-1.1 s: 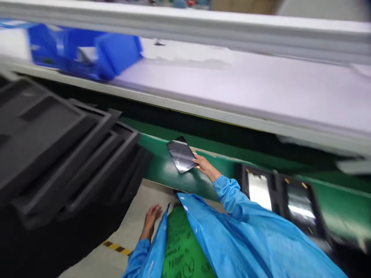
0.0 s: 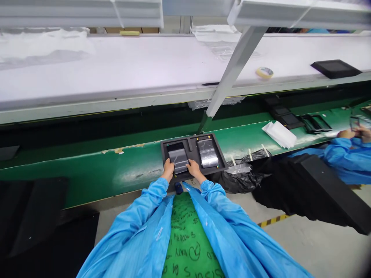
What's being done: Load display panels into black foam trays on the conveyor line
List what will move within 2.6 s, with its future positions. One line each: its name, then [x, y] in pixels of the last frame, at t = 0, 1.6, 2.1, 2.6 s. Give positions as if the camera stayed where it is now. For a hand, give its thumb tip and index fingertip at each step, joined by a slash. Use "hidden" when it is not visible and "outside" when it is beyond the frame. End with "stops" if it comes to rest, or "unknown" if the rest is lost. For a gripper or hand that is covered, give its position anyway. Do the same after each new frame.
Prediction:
glossy black display panel: [178, 158] [168, 172] [168, 172] hidden
black two-compartment foam tray: [20, 216] hidden hidden [142, 173]
right hand: [186, 164]/[187, 159] [135, 203]/[134, 196] outside/[14, 232] [183, 206]/[181, 195]

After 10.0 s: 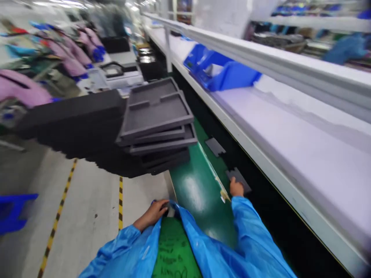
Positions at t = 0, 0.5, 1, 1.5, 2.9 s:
dark display panel with silver back: [239, 181] [224, 186] [195, 196] [192, 195] hidden
silver-backed display panel: [216, 147] [216, 147] [222, 155] [227, 159] hidden
left hand: [167, 211]/[171, 204] [197, 192]/[197, 189] [194, 193]/[194, 192] [189, 185]/[193, 189] outside
right hand: [232, 188]/[234, 182] [229, 190]/[229, 188] [222, 169]/[222, 163] [230, 166]/[230, 163] outside

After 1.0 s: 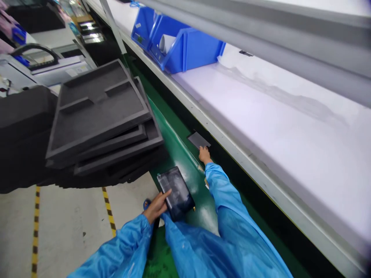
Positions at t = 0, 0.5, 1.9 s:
silver-backed display panel: [199, 141] [203, 144] outside
left hand: [174, 190]/[174, 187] [167, 184]/[173, 185] outside
right hand: [201, 154]/[201, 147] [207, 150]/[207, 147] outside

